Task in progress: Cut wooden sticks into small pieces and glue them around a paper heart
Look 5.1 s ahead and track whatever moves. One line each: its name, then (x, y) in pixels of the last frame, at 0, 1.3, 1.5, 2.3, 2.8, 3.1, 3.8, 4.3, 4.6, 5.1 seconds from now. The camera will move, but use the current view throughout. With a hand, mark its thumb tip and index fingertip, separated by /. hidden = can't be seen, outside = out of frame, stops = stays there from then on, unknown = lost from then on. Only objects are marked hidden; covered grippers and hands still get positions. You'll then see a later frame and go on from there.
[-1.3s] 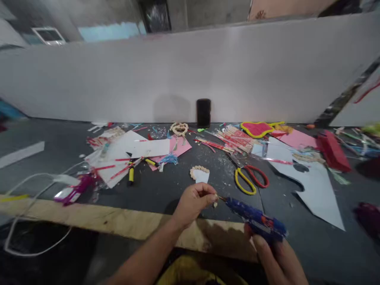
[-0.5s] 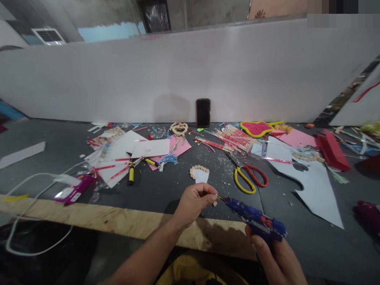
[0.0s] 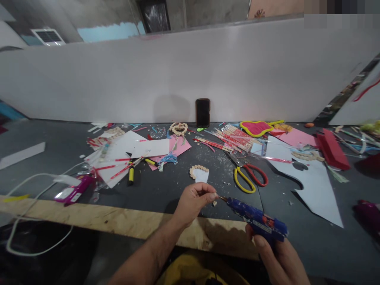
blue hot glue gun: (259, 219) (278, 212) stops
small cluster of glued wooden pieces: (215, 203) (212, 204) (212, 208) (217, 215) (216, 216) (216, 216) (218, 207) stops
tiny cut wooden stick piece: (217, 195) (208, 207) (210, 210) hidden hidden hidden hidden hidden hidden hidden
left hand: (218, 194)/(215, 193) (206, 208)/(206, 207) (208, 208)/(210, 211) (212, 215)/(215, 217) (209, 215)/(215, 218) (210, 215)/(216, 220) (195, 195)/(201, 192) (222, 184)/(225, 183) (226, 184)/(228, 185) (226, 184)/(225, 185)
right hand: (258, 237)/(251, 223) (218, 205)/(213, 205) (219, 210)/(215, 210) (222, 217)/(218, 215) (221, 220)/(218, 218) (222, 220)/(219, 218) (222, 209)/(221, 204) (246, 221)/(243, 209) (286, 230)/(284, 216) (279, 221)/(285, 207)

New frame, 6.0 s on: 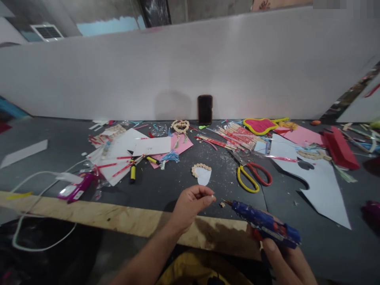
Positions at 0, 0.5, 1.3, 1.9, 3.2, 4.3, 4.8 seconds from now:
blue hot glue gun: (267, 224) (254, 221) (256, 222) hidden (283, 211) stops
small cluster of glued wooden pieces: (222, 204) (222, 204) (222, 204) (222, 204) (217, 212) (219, 214) (219, 216)
tiny cut wooden stick piece: (214, 197) (212, 199) (214, 200) (210, 202) (214, 213) hidden hidden
left hand: (214, 197)/(212, 194) (213, 200)/(211, 197) (215, 200)/(213, 197) (208, 201)/(207, 200) (213, 212)/(215, 213) (215, 215)/(212, 212) (218, 217)/(210, 207)
right hand: (263, 238)/(253, 221) (253, 234)/(248, 215) (254, 236)/(248, 216) unknown

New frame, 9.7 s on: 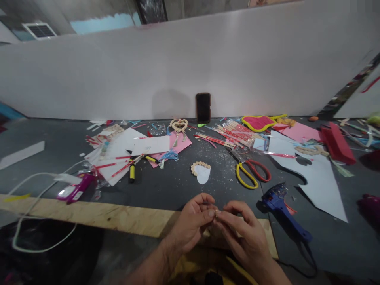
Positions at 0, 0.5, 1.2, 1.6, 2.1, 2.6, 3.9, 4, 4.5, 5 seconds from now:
small cluster of glued wooden pieces: (216, 216) (218, 216) (218, 214) (220, 216) (219, 216) (219, 216) (275, 203) (284, 206) (227, 214) (226, 217)
left hand: (216, 213)/(212, 202) (218, 214)/(214, 204) (216, 211)/(214, 202) (217, 212)/(215, 203) (220, 215)/(213, 201) (219, 215)/(213, 202) (195, 208)/(190, 210) (193, 207)/(189, 210) (201, 172)/(207, 168) (207, 185)/(207, 166)
right hand: (225, 221)/(217, 215) (229, 222)/(221, 220) (229, 222)/(224, 220) (225, 219)/(220, 212) (225, 219)/(220, 212) (224, 218)/(218, 213) (274, 208)/(275, 203) (281, 211)/(282, 204) (230, 219)/(227, 215) (231, 223)/(227, 218)

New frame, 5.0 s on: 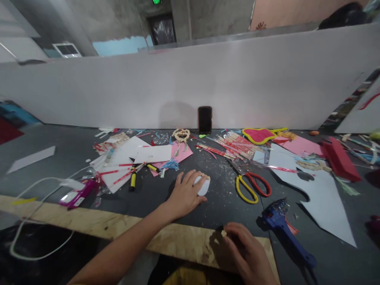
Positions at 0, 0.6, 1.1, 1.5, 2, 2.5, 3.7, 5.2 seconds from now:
small cluster of glued wooden pieces: (224, 233) (219, 231) (215, 230) (231, 234) (209, 204) (229, 245) (213, 199) (219, 206)
left hand: (205, 197)/(206, 178) (202, 202)/(200, 168) (204, 205)/(208, 177) (221, 239)/(218, 199) outside/(208, 255) (202, 241)/(206, 211) (193, 208)/(199, 204) (218, 206)/(218, 204)
right hand: (228, 239)/(224, 234) (209, 193)/(204, 192) (224, 231)/(210, 222) (237, 236)/(228, 227) (212, 208)/(205, 203) (232, 248)/(223, 237) (216, 203)/(213, 201) (220, 208)/(212, 213)

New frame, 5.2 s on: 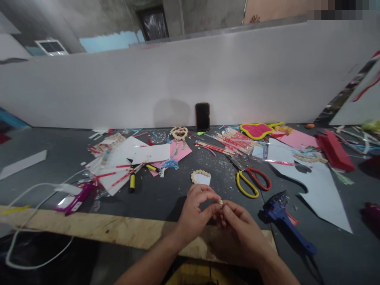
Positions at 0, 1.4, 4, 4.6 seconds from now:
blue hot glue gun: (283, 215) (283, 215) (250, 223) (270, 205)
small cluster of glued wooden pieces: (221, 203) (206, 206) (209, 207) (210, 209)
left hand: (221, 203)/(221, 201) (208, 208)/(204, 202) (211, 208)/(205, 197) (212, 211)/(206, 201)

